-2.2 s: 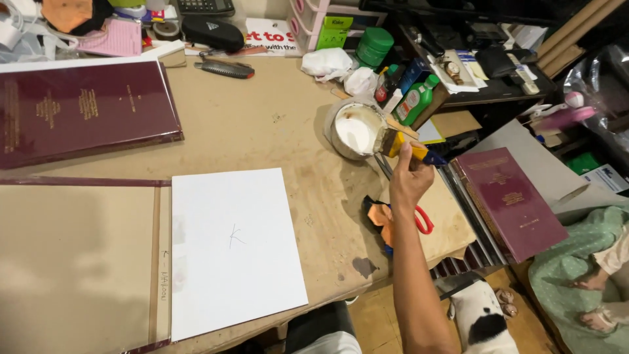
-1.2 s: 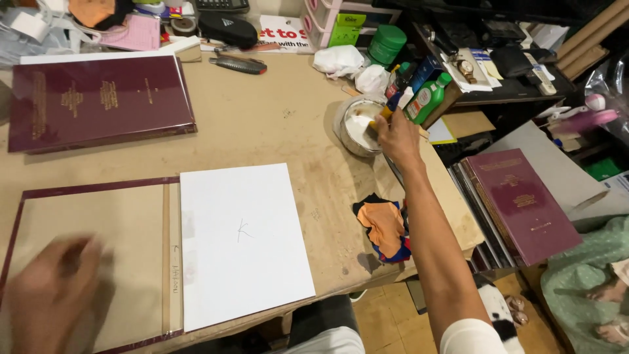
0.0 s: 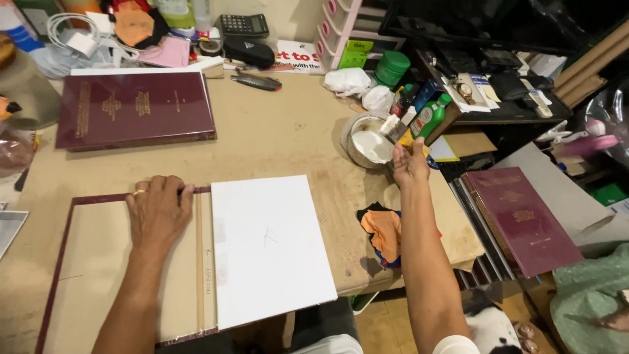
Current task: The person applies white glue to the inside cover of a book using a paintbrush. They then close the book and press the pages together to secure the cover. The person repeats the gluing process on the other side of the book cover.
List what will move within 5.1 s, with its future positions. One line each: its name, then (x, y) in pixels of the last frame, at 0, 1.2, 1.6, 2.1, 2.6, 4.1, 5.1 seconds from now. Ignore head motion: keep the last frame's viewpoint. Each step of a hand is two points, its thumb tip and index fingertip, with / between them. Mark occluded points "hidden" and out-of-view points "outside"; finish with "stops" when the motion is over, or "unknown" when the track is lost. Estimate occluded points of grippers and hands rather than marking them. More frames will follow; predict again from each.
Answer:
paintbrush with yellow and blue handle: (409, 144) (397, 159) (295, 232) (276, 223) (266, 212) (228, 157) (248, 163)
left hand: (188, 189)/(178, 191) (267, 339)/(260, 323) (259, 330)/(258, 312) (276, 315)/(259, 302) (271, 305)/(261, 301) (253, 334)/(257, 312) (250, 334)/(257, 310)
right hand: (421, 137)/(409, 145) (403, 152)/(395, 149) (281, 248)/(283, 232) (267, 228)/(272, 217) (257, 209)/(260, 205) (222, 176)/(225, 167) (251, 178)/(246, 174)

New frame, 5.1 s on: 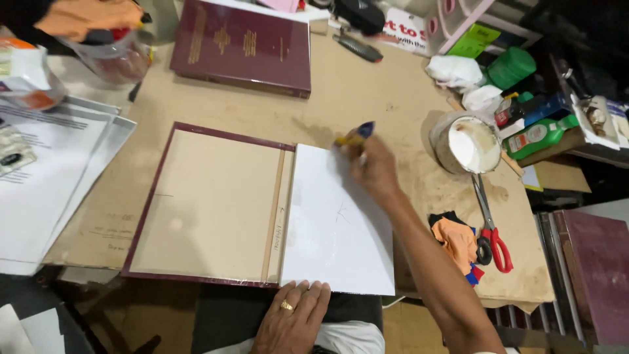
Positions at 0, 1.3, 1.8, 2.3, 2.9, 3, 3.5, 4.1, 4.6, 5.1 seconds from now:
paintbrush with yellow and blue handle: (353, 139) (333, 229) (328, 182) (337, 200) (297, 281) (299, 311) (340, 289) (367, 195) (372, 225) (370, 196)
left hand: (314, 306)/(325, 286) (314, 308)/(327, 289) (309, 312)/(328, 290) (282, 173)/(309, 171) (307, 169)/(317, 167) (305, 169)/(315, 170) (303, 174)/(312, 176) (309, 174)/(313, 171) (306, 174)/(312, 171) (307, 178)/(314, 176)
right hand: (351, 154)/(347, 149) (343, 234)/(340, 227) (322, 193)/(323, 186) (332, 219)/(327, 210) (318, 264)/(297, 269) (322, 311)/(318, 292) (336, 292)/(328, 289) (356, 206)/(350, 203) (357, 234)/(347, 233) (361, 203)/(353, 203)

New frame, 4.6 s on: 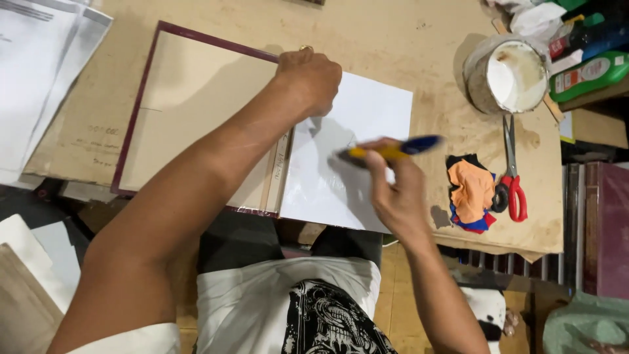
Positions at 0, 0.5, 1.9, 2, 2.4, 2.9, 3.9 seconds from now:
paintbrush with yellow and blue handle: (387, 151) (388, 118) (395, 190) (425, 239) (406, 143) (566, 247) (442, 135)
left hand: (314, 93)/(321, 91) (316, 97)/(324, 97) (314, 122)/(321, 99) (310, 117)/(318, 103) (315, 124)/(319, 105) (319, 123)/(324, 105) (327, 238)/(321, 213)
right hand: (369, 160)/(357, 159) (377, 125)/(368, 126) (382, 188)/(375, 190) (413, 231)/(402, 238) (391, 145)/(379, 152) (549, 251)/(561, 235) (423, 139)/(421, 147)

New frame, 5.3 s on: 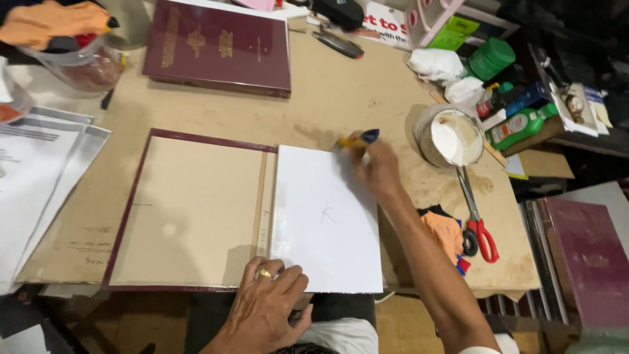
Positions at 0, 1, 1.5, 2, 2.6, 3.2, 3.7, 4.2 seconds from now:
paintbrush with yellow and blue handle: (356, 142) (310, 120) (427, 195) (378, 255) (325, 254) (485, 205) (477, 197) (477, 197)
left hand: (310, 303)/(301, 290) (309, 308)/(298, 290) (316, 314)/(303, 288) (317, 316)/(302, 285) (290, 196)/(297, 194) (279, 203)/(291, 198) (272, 225)/(276, 216) (276, 226)/(277, 220)
right hand: (356, 154)/(353, 147) (305, 134)/(303, 129) (398, 198)/(400, 195) (369, 250)/(371, 255) (311, 271)/(308, 261) (485, 195)/(474, 197) (437, 225)/(431, 243) (398, 284)/(388, 279)

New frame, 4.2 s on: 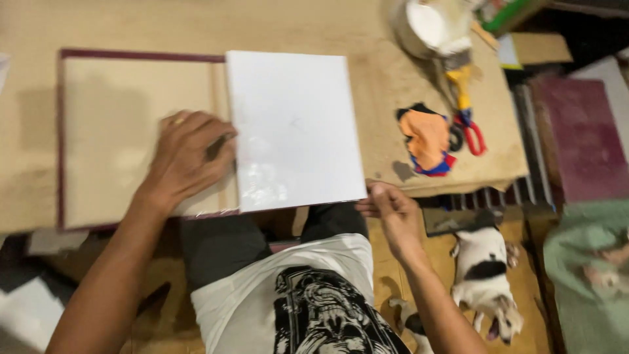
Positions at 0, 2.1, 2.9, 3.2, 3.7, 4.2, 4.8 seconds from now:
maroon hardcover book with white endpaper marked K: (230, 135) (234, 141) (240, 139) (237, 137) (226, 136) (308, 84) (290, 92)
right hand: (378, 187)/(368, 185) (367, 134)/(350, 128) (356, 138)/(345, 134) (359, 134)/(342, 123) (356, 128)/(330, 116) (367, 137)/(347, 94) (310, 209)/(309, 151)

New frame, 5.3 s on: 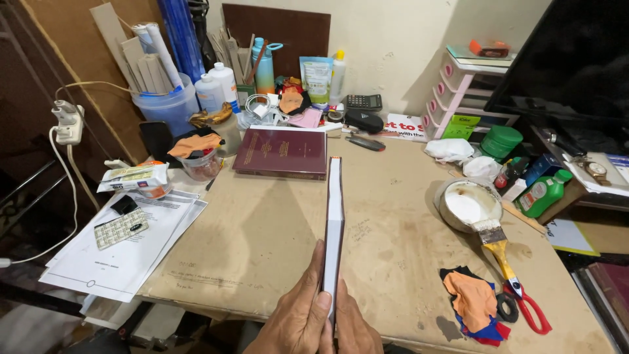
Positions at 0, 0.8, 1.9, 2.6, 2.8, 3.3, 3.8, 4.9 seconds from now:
maroon hardcover book with white endpaper marked K: (333, 236) (316, 215) (300, 221) (366, 300) outside (370, 345) (353, 243) (310, 259)
left hand: (326, 291)/(323, 239) (316, 200)/(307, 168) (299, 208)/(294, 188) (313, 328)/(340, 279) outside/(354, 334) (281, 321)/(298, 304) (333, 216)/(317, 190) (298, 235)/(264, 199)
right hand: (334, 316)/(337, 274) (319, 233)/(319, 204) (298, 239)/(309, 209) (415, 311)/(455, 254) outside/(395, 333) outside/(452, 337) (379, 284)/(389, 275) (351, 317)/(348, 282)

